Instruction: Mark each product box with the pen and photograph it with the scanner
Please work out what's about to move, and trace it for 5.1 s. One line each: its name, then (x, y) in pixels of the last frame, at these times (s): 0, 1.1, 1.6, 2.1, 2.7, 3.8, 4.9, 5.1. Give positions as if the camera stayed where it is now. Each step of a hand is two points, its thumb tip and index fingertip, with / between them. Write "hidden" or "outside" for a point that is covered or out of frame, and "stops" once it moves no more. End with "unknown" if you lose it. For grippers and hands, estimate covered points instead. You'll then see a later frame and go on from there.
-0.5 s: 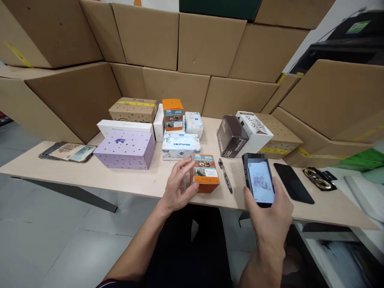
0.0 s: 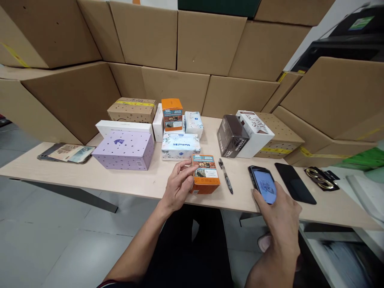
orange product box: (205, 174) (274, 110) (270, 117) stops
white and blue Manhua tissue pack: (181, 146) (181, 146) (181, 146) (192, 152) (197, 165) (198, 168) (196, 170) (195, 170)
black pen: (226, 176) (226, 176) (226, 176) hidden hidden (222, 169) (229, 157) (228, 158)
left hand: (191, 177)/(198, 166) (177, 168)/(182, 160) (175, 164)/(159, 149) (169, 160)/(172, 162) (185, 169)/(179, 152) (191, 177)/(195, 169) (196, 180)/(201, 176) (195, 179)/(200, 176)
right hand: (255, 188)/(272, 181) (266, 118)/(295, 104) (211, 146)/(209, 143) (214, 152)/(212, 158) (210, 176)/(219, 157) (226, 175)/(227, 178) (211, 156)/(211, 161) (208, 157)/(209, 161)

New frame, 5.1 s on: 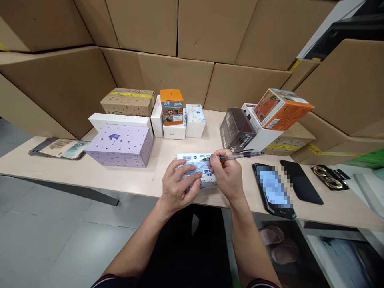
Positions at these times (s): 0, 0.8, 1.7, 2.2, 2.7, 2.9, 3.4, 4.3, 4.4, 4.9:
black handheld scanner: (274, 190) (274, 190) (274, 190) (269, 186) (267, 185) (262, 187) (233, 185) (215, 184) (215, 183) (214, 180)
white and blue Manhua tissue pack: (197, 170) (197, 170) (202, 170) (201, 170) (201, 171) (202, 172) (198, 171) (188, 169) stops
black pen: (233, 156) (230, 155) (229, 176) (228, 186) stops
left hand: (196, 179)/(202, 175) (196, 179)/(202, 175) (196, 180)/(201, 175) (195, 180)/(201, 175) (195, 179)/(200, 175) (195, 180)/(201, 176) (194, 179)/(199, 166) (193, 179)/(192, 162) (193, 179)/(193, 162) (193, 179)/(198, 164)
right hand: (211, 155)/(212, 159) (208, 155)/(209, 161) (225, 174)/(227, 176) (252, 191)/(282, 186) (259, 192)/(280, 185) (255, 193)/(276, 184) (219, 199)/(249, 188) (206, 200)/(226, 189) (206, 200)/(224, 188) (205, 196)/(224, 184)

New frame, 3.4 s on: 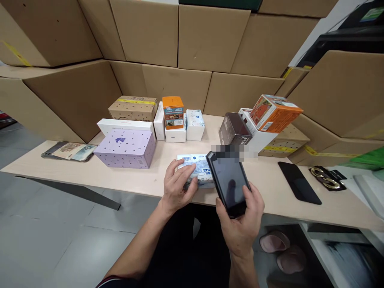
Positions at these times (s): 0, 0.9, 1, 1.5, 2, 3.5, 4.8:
black handheld scanner: (229, 182) (212, 181) (212, 180) (212, 177) (209, 176) (211, 173) (262, 188)
white and blue Manhua tissue pack: (198, 170) (188, 168) (188, 168) (190, 167) (189, 168) (191, 168) (203, 169)
left hand: (194, 178)/(198, 166) (194, 178)/(192, 161) (193, 178)/(193, 161) (193, 178)/(197, 163) (193, 178)/(190, 158) (192, 177)/(198, 163) (199, 177)/(184, 148)
right hand: (218, 197)/(244, 185) (206, 198)/(223, 186) (205, 198)/(222, 185) (204, 195)/(222, 182) (202, 195)/(218, 182) (204, 190)/(222, 177) (253, 195)/(270, 188)

